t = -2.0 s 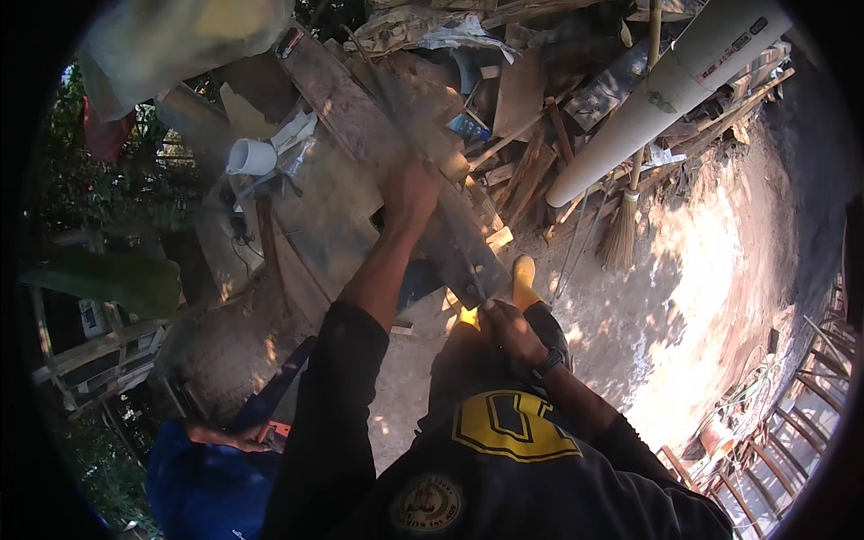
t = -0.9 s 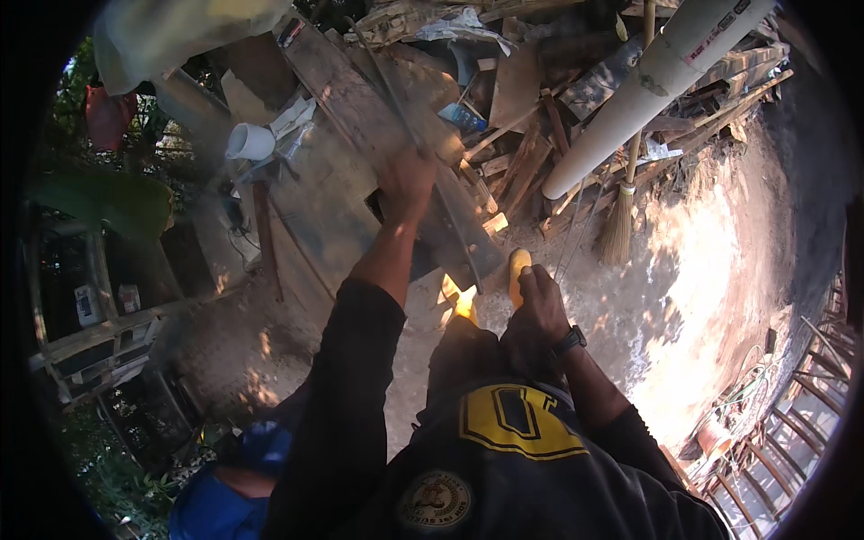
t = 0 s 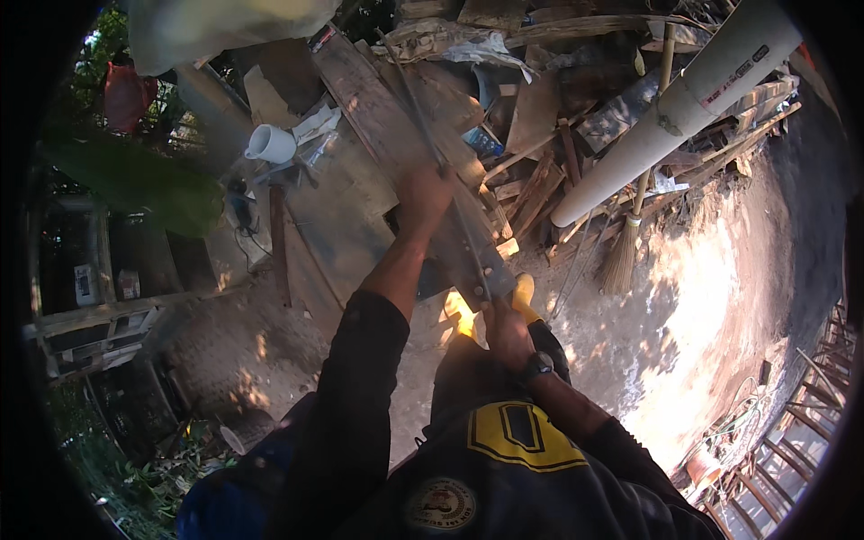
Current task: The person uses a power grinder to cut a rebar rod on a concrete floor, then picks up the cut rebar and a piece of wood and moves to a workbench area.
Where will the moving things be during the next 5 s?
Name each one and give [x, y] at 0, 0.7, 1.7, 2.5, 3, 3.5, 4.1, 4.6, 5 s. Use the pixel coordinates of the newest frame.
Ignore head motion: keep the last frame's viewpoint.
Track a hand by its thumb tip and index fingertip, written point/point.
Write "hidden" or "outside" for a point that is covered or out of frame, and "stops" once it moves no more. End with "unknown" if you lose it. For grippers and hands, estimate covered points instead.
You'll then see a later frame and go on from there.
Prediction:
steel rebar rod: [443, 169] [445, 176] [454, 172] [466, 189] [454, 196] [470, 196] [438, 171] [454, 170] [458, 188]
left hand: [451, 165]/[439, 179] [448, 165]/[434, 178] [457, 164]/[443, 176] [477, 261]/[458, 262] [487, 274]/[471, 270] [494, 278]/[480, 272] [433, 185]/[420, 196] [465, 172]/[451, 179] [461, 174]/[446, 182]
right hand: [484, 307]/[488, 304] [484, 318]/[487, 309] [494, 316]/[492, 303] [518, 265]/[517, 263] [491, 242]/[476, 233] [484, 260]/[475, 255] [486, 287]/[493, 294] [492, 316]/[494, 303] [497, 320]/[497, 308]

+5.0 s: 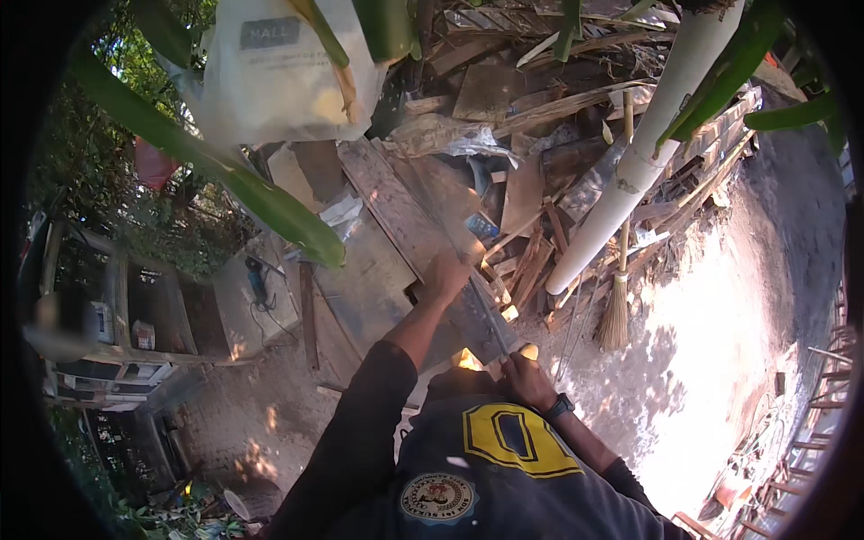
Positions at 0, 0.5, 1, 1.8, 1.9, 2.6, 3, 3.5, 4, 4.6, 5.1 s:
left hand: [467, 253]/[455, 261] [463, 259]/[451, 262] [460, 256]/[447, 260] [449, 247]/[438, 255] [450, 247]/[439, 255] [455, 249]/[444, 253] [459, 251]/[448, 259] stops
right hand: [506, 371]/[505, 361] [498, 378]/[495, 366] [495, 368]/[494, 368] [499, 360]/[496, 363] [498, 361]/[496, 364] [491, 366]/[489, 372] [495, 364]/[493, 377] [490, 371]/[490, 370] [489, 378]/[492, 377] [487, 383]/[493, 373] [502, 364]/[489, 378]

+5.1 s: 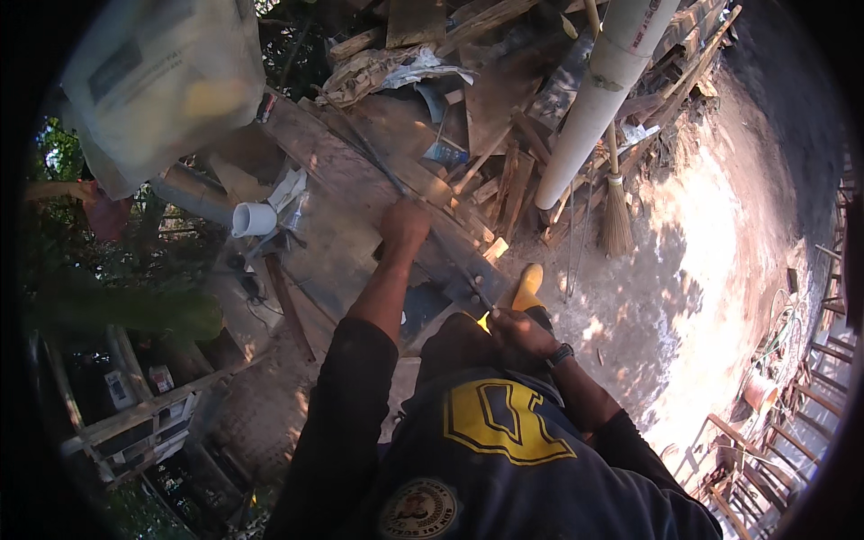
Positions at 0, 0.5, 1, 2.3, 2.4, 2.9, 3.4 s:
left hand: [421, 200]/[411, 210] [411, 222]/[406, 233] [506, 427]/[507, 427] [555, 501]/[559, 495] [554, 501]/[557, 494] [576, 504]/[575, 501] outside
right hand: [497, 311]/[487, 327] [517, 291]/[500, 304] [489, 290]/[489, 302] [494, 458]/[499, 450] [488, 458]/[493, 451] [457, 532]/[454, 528] outside

